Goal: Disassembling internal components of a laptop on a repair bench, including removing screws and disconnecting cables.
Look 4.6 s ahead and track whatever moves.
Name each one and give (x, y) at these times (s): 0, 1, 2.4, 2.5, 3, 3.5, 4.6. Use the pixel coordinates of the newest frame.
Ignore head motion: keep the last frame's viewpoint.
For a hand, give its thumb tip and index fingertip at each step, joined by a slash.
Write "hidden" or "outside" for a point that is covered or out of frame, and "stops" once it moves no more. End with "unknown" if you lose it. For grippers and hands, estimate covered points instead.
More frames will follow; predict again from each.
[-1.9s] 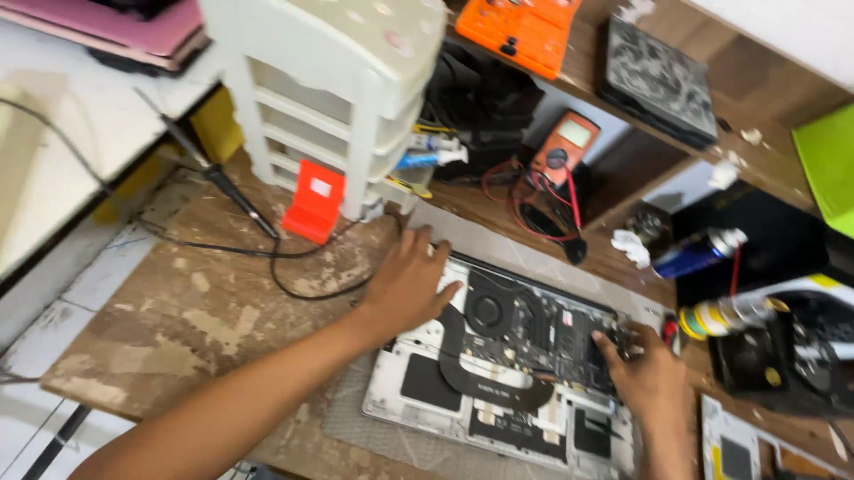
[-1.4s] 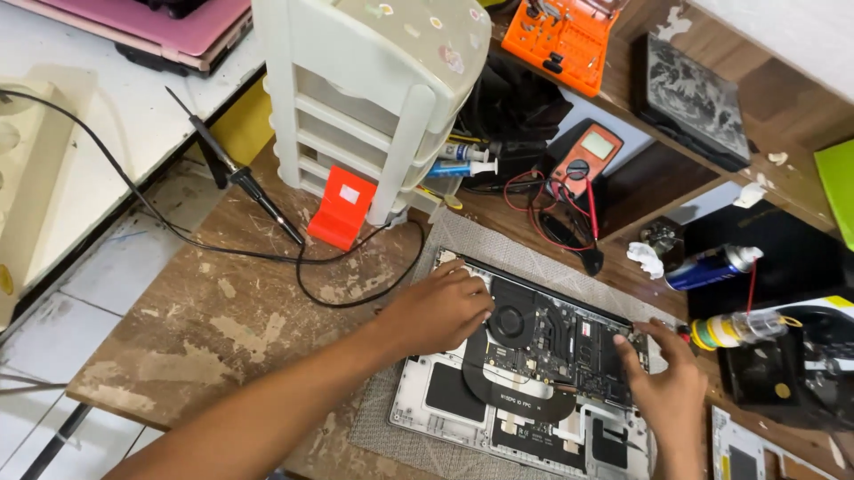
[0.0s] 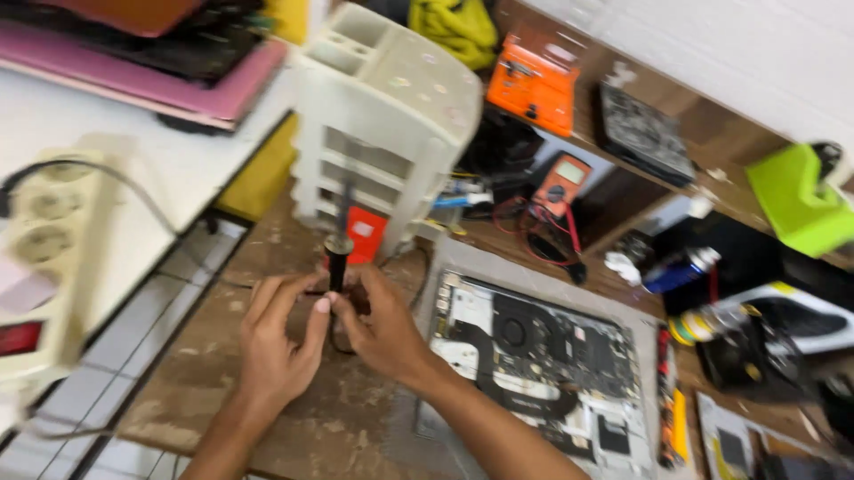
black soldering iron: (339, 251) (378, 276) (343, 253) (378, 268) (475, 305) (486, 313) (495, 313)
left hand: (321, 300)/(323, 276) (329, 294)/(334, 287) (313, 293)/(297, 330) (348, 303)/(353, 283) (474, 326)/(464, 288) (506, 306)/(502, 253) (500, 315)/(497, 293)
right hand: (333, 295)/(332, 283) (393, 313)/(383, 289) (374, 289)/(365, 268) (398, 309)/(392, 292) (464, 354)/(460, 340) (473, 362)/(466, 347) (478, 365)/(471, 348)

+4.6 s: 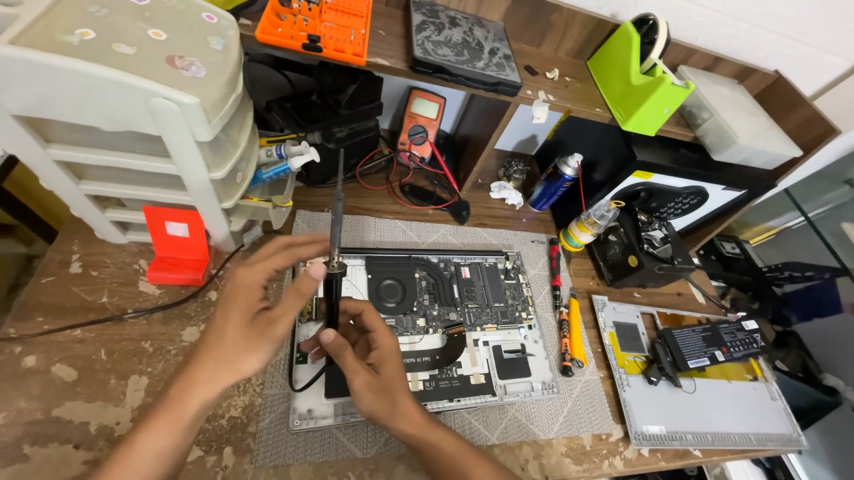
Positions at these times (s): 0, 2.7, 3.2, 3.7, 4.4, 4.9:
black soldering iron: (334, 273) (274, 265) (258, 266) stops
red plastic phone stand: (177, 245) (177, 245) (173, 222) (172, 239) stops
left hand: (323, 275)/(332, 251) (251, 269)/(245, 269) (216, 260)/(215, 253) (245, 290)/(241, 283) (367, 310)/(335, 260) (379, 271)/(368, 250)

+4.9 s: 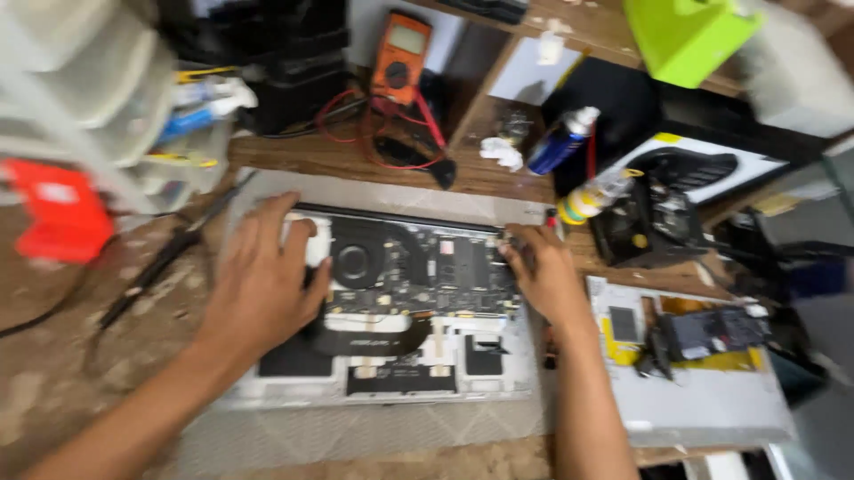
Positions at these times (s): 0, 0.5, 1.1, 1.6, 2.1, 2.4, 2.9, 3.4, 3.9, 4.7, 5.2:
red plastic phone stand: (60, 212) (60, 212) (60, 212) (60, 212) (74, 210) (72, 226) (19, 191) (195, 247) (369, 263) (488, 166) (480, 144)
left hand: (322, 260)/(307, 234) (334, 287)/(333, 261) (321, 279)/(316, 272) (139, 215)/(105, 257) (104, 264)/outside (91, 267)/outside (71, 223)/outside (232, 280)/(177, 213) (381, 306)/(349, 245) (325, 293)/(327, 263) (328, 303)/(328, 279)
right hand: (505, 248)/(505, 230) (536, 285)/(557, 279) (530, 289)/(547, 270) (501, 285)/(507, 273) (499, 279)/(501, 272) (501, 278)/(502, 270) (497, 279)/(499, 269) (490, 275)/(495, 271) (384, 300)/(391, 280) (499, 167)/(501, 163) (499, 150)/(496, 130)

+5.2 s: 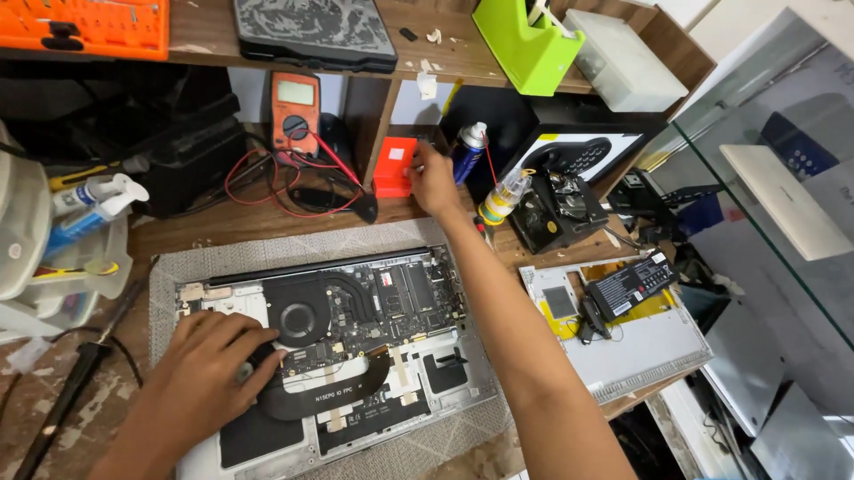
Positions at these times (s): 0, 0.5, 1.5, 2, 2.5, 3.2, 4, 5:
left hand: (281, 361)/(275, 337) (276, 356)/(272, 338) (323, 393)/(307, 354) (302, 395)/(294, 352) (295, 373)/(293, 360) (294, 357)/(285, 358) (319, 374)/(321, 356) (323, 366)/(311, 368)
right hand: (413, 170)/(406, 152) (401, 163)/(410, 130) (390, 259)/(375, 255) (381, 349)/(372, 351) (390, 341)/(386, 337) (382, 314)/(382, 312) (477, 283)/(502, 289) (481, 273)/(511, 276)

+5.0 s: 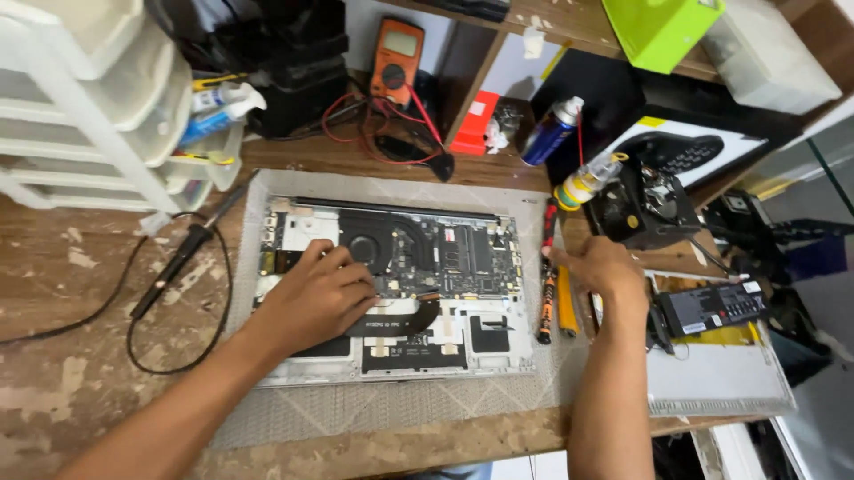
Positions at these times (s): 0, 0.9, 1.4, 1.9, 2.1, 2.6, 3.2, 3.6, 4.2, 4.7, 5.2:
small yellow cutter: (203, 159) (203, 159) (203, 159) (203, 159) (203, 159) (203, 159) (203, 159) (203, 159) (231, 151) (395, 252) (405, 259)
thin laptop wire: hidden (389, 306) (379, 294) (383, 282) (384, 285) (368, 270) (366, 270) (369, 300) (356, 290) (345, 266) (348, 255)
left hand: (377, 299)/(366, 299) (373, 294)/(367, 288) (376, 285)/(369, 280) (389, 299)/(379, 288) (380, 291)/(380, 283) (356, 272)/(356, 268) (354, 275)/(355, 274) (361, 291)/(361, 290) (351, 286)/(355, 285) (345, 264)/(350, 255) (341, 257)/(345, 252)
right hand: (546, 252)/(576, 264) (445, 255)/(458, 253) (399, 287)/(402, 286) (371, 293)/(375, 279) (370, 283)/(370, 289) (389, 268)/(379, 276) (381, 253)/(374, 254) (251, 206)/(230, 161) (258, 167)/(249, 144) (375, 264)/(376, 252) (379, 257)/(377, 235)

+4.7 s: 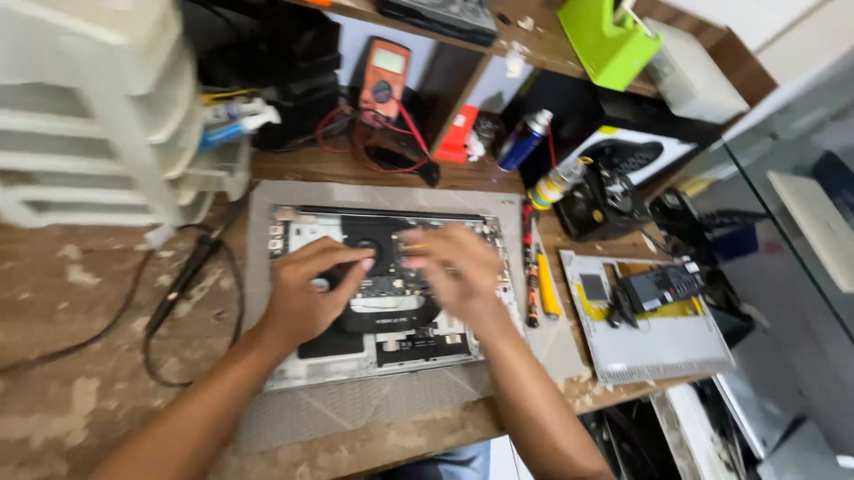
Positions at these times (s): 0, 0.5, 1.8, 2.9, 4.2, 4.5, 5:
small yellow cutter: (416, 248) (416, 257) (380, 273) (374, 263) (379, 254) (378, 261) (390, 264)
right hand: (409, 257)/(408, 246) (398, 255)/(396, 234) (382, 271)/(375, 266) (372, 260)/(367, 259) (383, 249)/(374, 242) (383, 252)/(371, 245) (397, 256)/(386, 249)

